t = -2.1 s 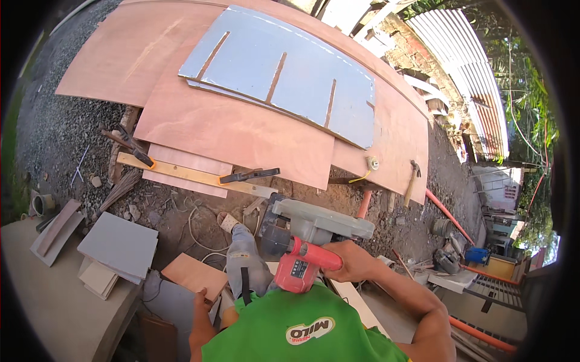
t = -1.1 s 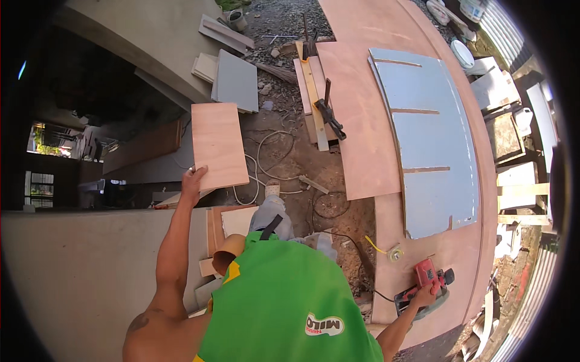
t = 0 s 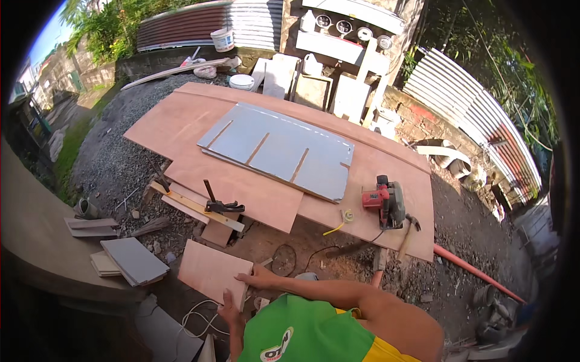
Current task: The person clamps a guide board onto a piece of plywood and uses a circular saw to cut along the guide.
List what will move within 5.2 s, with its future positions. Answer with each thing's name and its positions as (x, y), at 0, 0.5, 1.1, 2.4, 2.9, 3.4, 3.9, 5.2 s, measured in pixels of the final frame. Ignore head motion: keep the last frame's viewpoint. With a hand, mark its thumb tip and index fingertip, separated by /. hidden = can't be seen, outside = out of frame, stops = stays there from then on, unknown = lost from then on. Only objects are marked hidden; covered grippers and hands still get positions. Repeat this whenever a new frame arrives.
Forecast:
small plywood offcut: (215, 273) (217, 277) (322, 211) (329, 354) hidden hidden hidden hidden
left hand: (226, 290)/(230, 289) (198, 310)/(211, 319) (205, 290)/(200, 297) (234, 289)/(226, 292) (244, 296)/(238, 298) (223, 244)/(227, 252) (209, 223)/(214, 233) (207, 296)/(209, 306)
right hand: (238, 274)/(238, 276) (230, 258)/(234, 259) (351, 243)/(345, 237) outside (357, 300)/(353, 303) (252, 210)/(258, 204) (226, 215)/(234, 212) (229, 217)/(233, 216)

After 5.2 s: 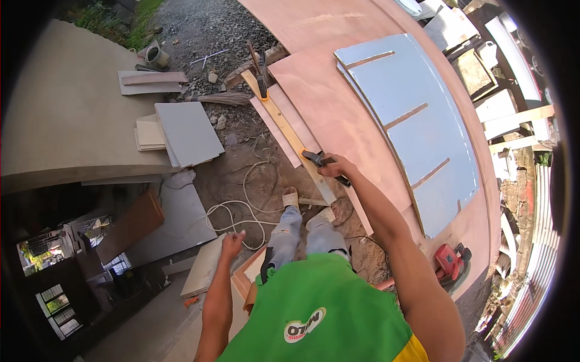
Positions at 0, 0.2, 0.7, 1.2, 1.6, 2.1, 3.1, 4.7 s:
black and orange bar clamp: (324, 165) (334, 168) (335, 162) (366, 227) (439, 251) (435, 182) (432, 185) (432, 185)
black and orange bar clamp: (260, 74) (260, 74) (260, 74) (260, 74) (260, 74) (260, 74) (263, 80) (271, 98)
left hand: (250, 232)/(245, 240) (302, 187)/(284, 178) (329, 174)/(311, 171) (325, 172)/(311, 172) (311, 171)/(297, 169) (324, 175)/(300, 175) (308, 139)/(300, 147) (313, 152)/(305, 163)
right hand: (325, 173)/(330, 170) (325, 176)/(330, 174) (340, 174)/(342, 172) (365, 238)/(368, 238) (430, 256)/(430, 256) (432, 189)/(445, 172) (276, 80)/(277, 85) (274, 99)/(281, 102)

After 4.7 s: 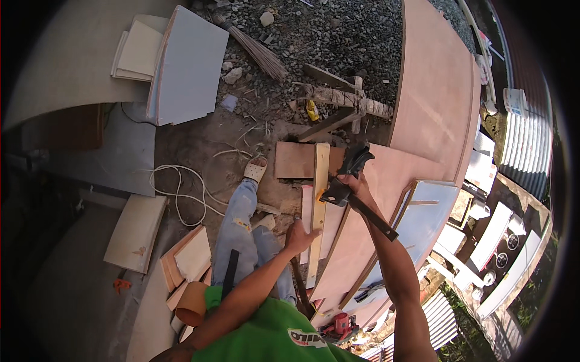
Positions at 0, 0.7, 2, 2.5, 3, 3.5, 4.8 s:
black and orange bar clamp: (344, 186) (343, 183) (404, 255) (399, 269) stops
narrow wooden guide board: (318, 213) (319, 214) (305, 217) (299, 215) (346, 228) (409, 248) (404, 250)
medium plywood panel: (323, 222) (318, 221) (318, 213) (312, 213) (336, 254) (314, 218) (304, 284)
left hand: (321, 231)/(304, 227) (330, 203)/(312, 185) (312, 234)/(287, 216) (298, 235)/(289, 229) (331, 269)/(324, 259) (296, 236)/(276, 226) (270, 278)/(265, 270)
right hand: (341, 175)/(339, 172) (346, 176)/(338, 173) (406, 261)/(405, 256) (367, 275)/(360, 266) (293, 290)/(309, 276) (368, 274)/(382, 273) (332, 285)/(338, 281)

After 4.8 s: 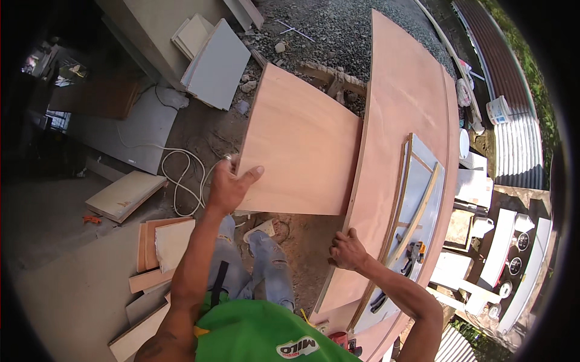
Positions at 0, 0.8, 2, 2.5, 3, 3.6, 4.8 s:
medium plywood panel: (299, 147) (119, 171) (118, 194) (106, 179) (82, 181) (89, 178) (89, 178)
left hand: (261, 167)/(256, 165) (110, 188)/(111, 198) (107, 208)/(106, 215) (84, 188)/(83, 196) (71, 193)/(71, 196) (129, 174)/(128, 171) (280, 273)/(282, 264)
right hand: (331, 261)/(339, 255) (321, 244)/(325, 234) (318, 274)/(319, 276) (316, 269)/(319, 270) (362, 274)/(365, 277) (334, 272)/(334, 271) (270, 324)/(267, 321)

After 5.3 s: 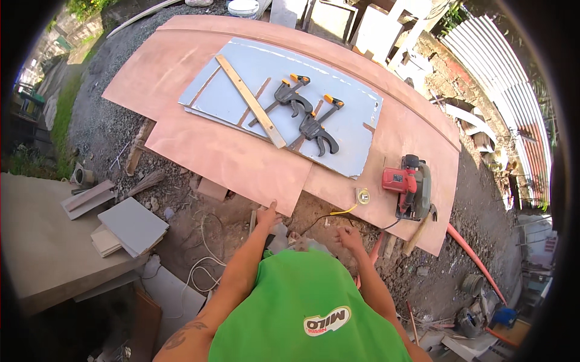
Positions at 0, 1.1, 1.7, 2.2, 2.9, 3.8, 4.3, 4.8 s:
large plywood sheet: (231, 154) (227, 153) (219, 157) (194, 183) (192, 216) (189, 211) (174, 198) (184, 161)
left hand: (276, 200)/(274, 205) (268, 198)/(274, 205) (236, 213)/(241, 222) (170, 261)/(176, 274) (176, 303)/(183, 310) (183, 300)/(193, 309) (177, 289)/(191, 299) (207, 235)/(220, 232)
right hand: (338, 228)/(335, 230) (363, 170)/(346, 162) (366, 169)/(348, 163) (368, 166)/(355, 162) (362, 160)/(353, 162) (272, 187)/(281, 192) (235, 163)/(254, 172) (207, 87)/(220, 80)

